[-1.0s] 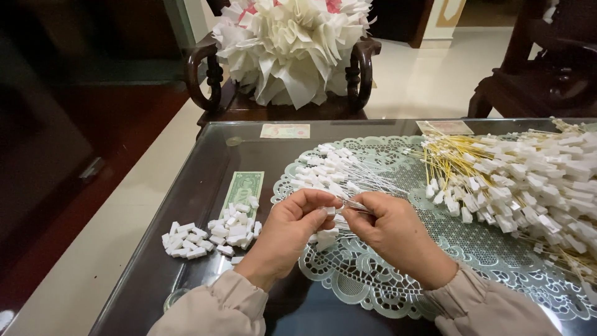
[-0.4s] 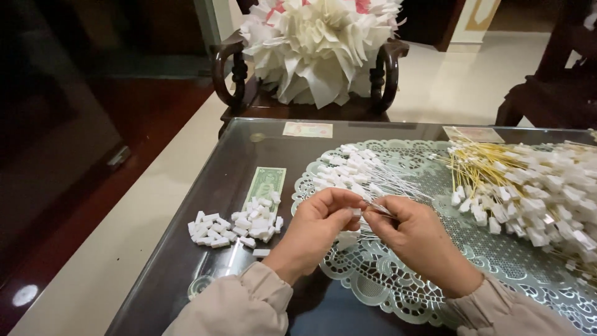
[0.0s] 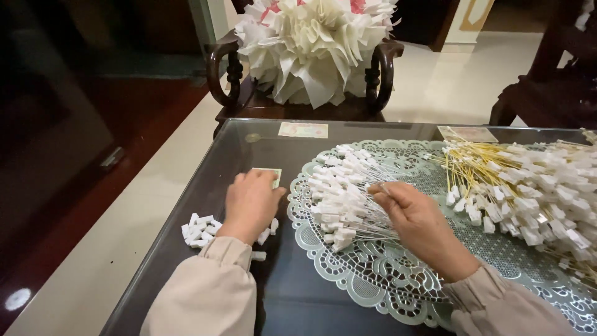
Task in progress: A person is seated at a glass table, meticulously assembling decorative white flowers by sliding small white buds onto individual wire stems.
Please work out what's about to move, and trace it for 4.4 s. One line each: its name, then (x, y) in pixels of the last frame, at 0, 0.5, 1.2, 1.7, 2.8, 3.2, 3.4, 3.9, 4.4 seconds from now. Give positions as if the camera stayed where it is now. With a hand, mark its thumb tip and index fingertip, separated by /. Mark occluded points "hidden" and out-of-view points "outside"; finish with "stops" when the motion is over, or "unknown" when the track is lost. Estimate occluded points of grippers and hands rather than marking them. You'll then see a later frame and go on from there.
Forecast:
bunch of thin white wire stems: (384, 190) (390, 185) (377, 201) (389, 201) (389, 199) (387, 199) (386, 201) stops
small white foam bud: hidden (304, 184) (357, 208) (341, 200) (345, 195) (347, 195) (349, 199) (353, 201) (354, 199)
left hand: (281, 192)/(275, 180) (309, 194)/(314, 181) (356, 205)/(356, 211) (338, 199)/(348, 187) (339, 197)/(341, 190) (338, 195)/(343, 190) (342, 197)/(344, 193) stops
right hand: (376, 197)/(367, 201) (383, 190)/(377, 209) (365, 207)/(375, 228) (370, 204)/(377, 220) (375, 205)/(379, 221) (376, 208)/(376, 220) (372, 208)/(374, 221) (369, 209)/(376, 226) (362, 210)/(365, 220)

